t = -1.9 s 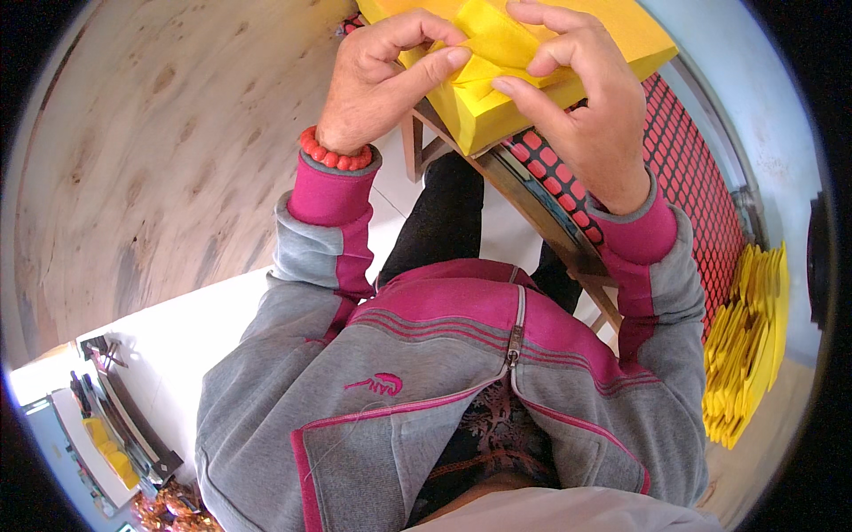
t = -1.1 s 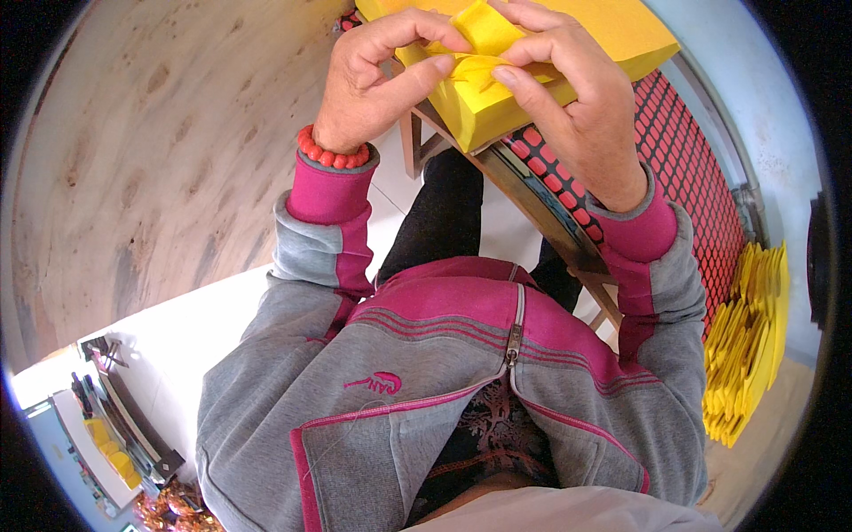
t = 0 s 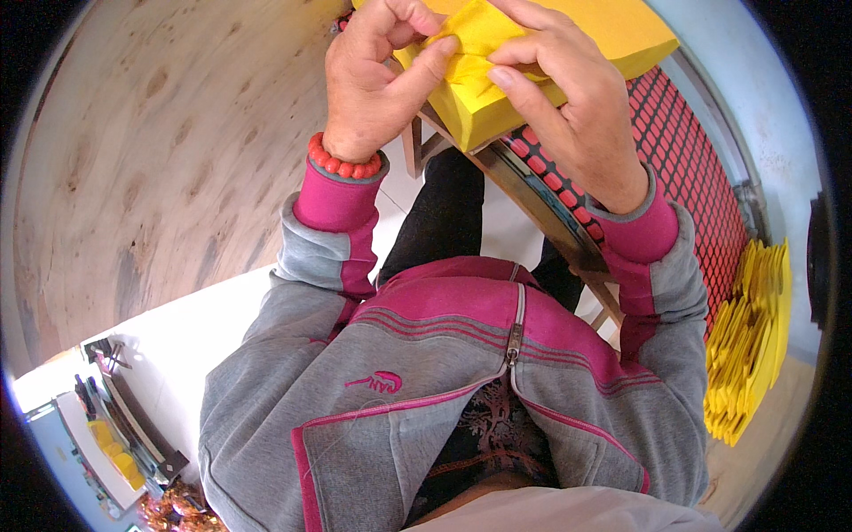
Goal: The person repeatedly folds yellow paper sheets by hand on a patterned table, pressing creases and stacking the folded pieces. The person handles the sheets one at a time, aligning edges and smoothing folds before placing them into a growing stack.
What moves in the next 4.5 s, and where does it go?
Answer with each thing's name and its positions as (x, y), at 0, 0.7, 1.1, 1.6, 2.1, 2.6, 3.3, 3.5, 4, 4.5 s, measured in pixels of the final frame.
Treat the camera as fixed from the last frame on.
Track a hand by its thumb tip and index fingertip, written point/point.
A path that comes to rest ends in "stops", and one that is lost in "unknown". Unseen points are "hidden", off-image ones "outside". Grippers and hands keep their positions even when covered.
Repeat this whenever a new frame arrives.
left hand: (433, 47)/(420, 20) (441, 60)/(447, 52) (441, 52)/(440, 47) (421, 48)/(422, 38) (426, 63)/(442, 51) (421, 49)/(421, 34) (426, 60)/(444, 51) (435, 60)/(445, 52) (447, 59)/(442, 54) (447, 60)/(439, 53)
right hand: (500, 77)/(509, 59) (503, 73)/(518, 57) (504, 76)/(525, 55) (501, 77)/(515, 60) (503, 72)/(518, 61) (503, 79)/(524, 57) (500, 74)/(516, 59) (500, 73)/(516, 60) (499, 75)/(517, 47) (503, 82)/(528, 41)

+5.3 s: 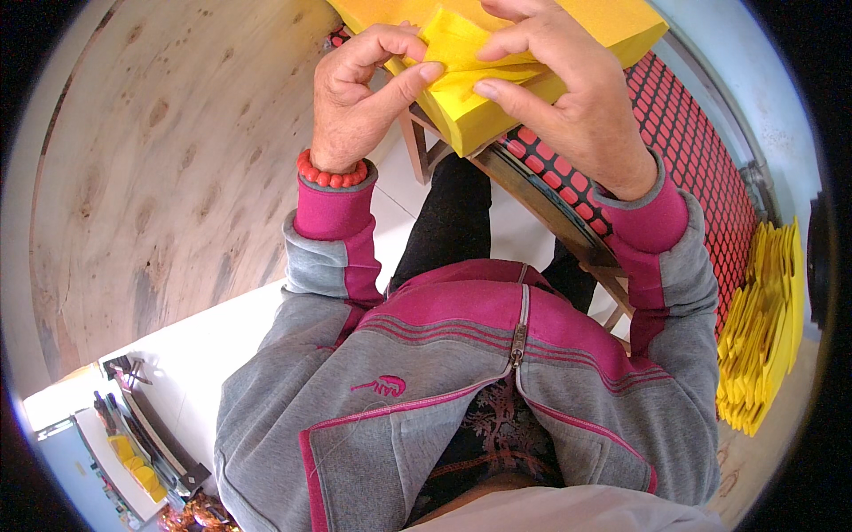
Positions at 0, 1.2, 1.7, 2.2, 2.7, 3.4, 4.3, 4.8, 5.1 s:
bunch of yellow paper sheets: (459, 40) (460, 43) (442, 87) (475, 60) (481, 43) (460, 37) stops
left hand: (433, 71)/(424, 60) (426, 72)/(427, 60) (430, 71)/(430, 67) (418, 67)/(423, 48) (450, 88)/(452, 65) (450, 84)/(447, 67) (431, 67)/(433, 61) (432, 64)/(430, 57) (435, 72)/(430, 61)
right hand: (497, 88)/(500, 53) (489, 81)/(505, 65) (540, 176)/(549, 162) (564, 188)/(576, 174) (533, 276)/(536, 259) (493, 79)/(495, 55) (485, 73)/(498, 49) (490, 79)/(512, 55) (494, 86)/(516, 62)

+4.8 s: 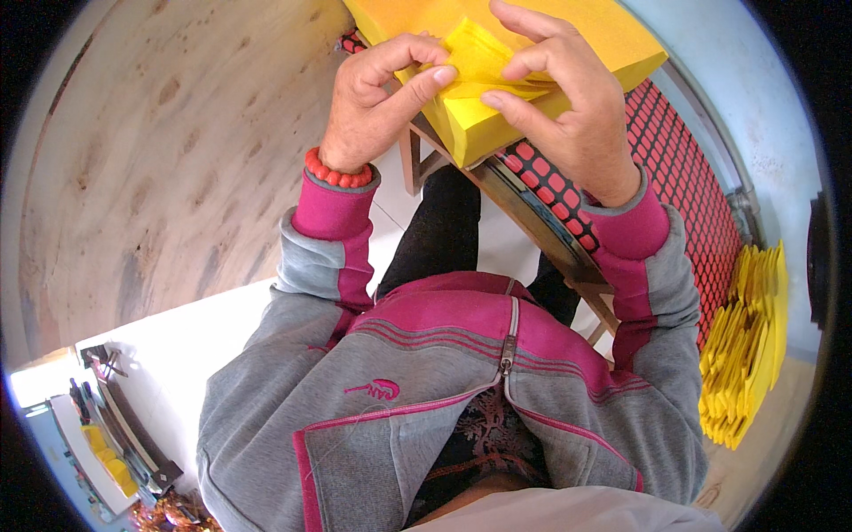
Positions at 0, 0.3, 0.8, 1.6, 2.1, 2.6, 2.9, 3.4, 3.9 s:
left hand: (444, 75)/(442, 68) (445, 83)/(441, 72) (442, 84)/(442, 73) (443, 92)/(441, 71) (447, 76)/(443, 64) (441, 73)/(439, 62) (443, 81)/(439, 60) (445, 68)/(437, 55) (429, 84)/(448, 75)
right hand: (498, 94)/(522, 73) (502, 101)/(525, 80) (500, 103)/(524, 70) (497, 104)/(513, 55) (501, 102)/(507, 70) (493, 91)/(506, 77) (494, 79)/(503, 69) (513, 124)/(508, 100) (497, 105)/(498, 93)

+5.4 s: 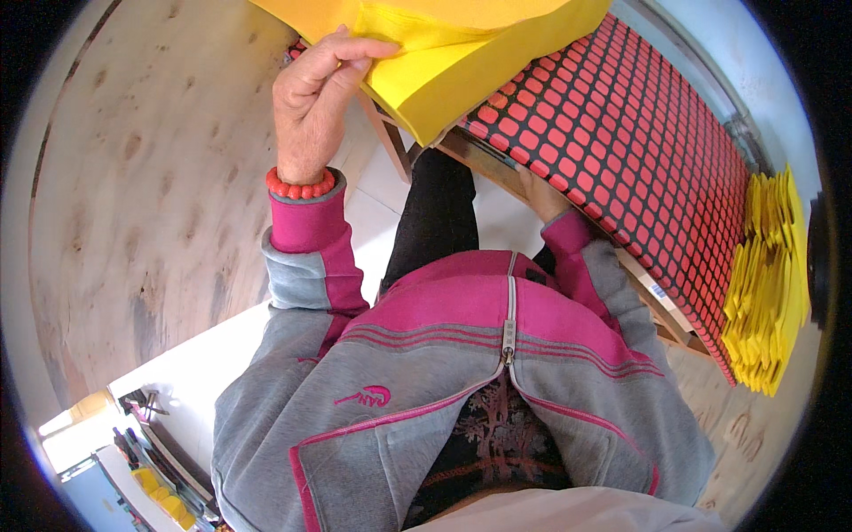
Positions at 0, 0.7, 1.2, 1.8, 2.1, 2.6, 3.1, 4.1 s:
bunch of yellow paper sheets: (419, 24) (390, 26) (387, 34) (394, 27) stops
left hand: (360, 59)/(389, 51) (353, 63)/(391, 54) (351, 68)/(388, 56) (372, 58)/(372, 46) (354, 57)/(339, 49) (372, 68)/(372, 59) (354, 59)/(336, 55) (365, 62)/(359, 52)
right hand: (520, 164)/(529, 149) (428, 83)/(423, 59) (427, 65)/(424, 55) (427, 71)/(432, 50) (424, 72)/(435, 53) (422, 71)/(434, 46) stops

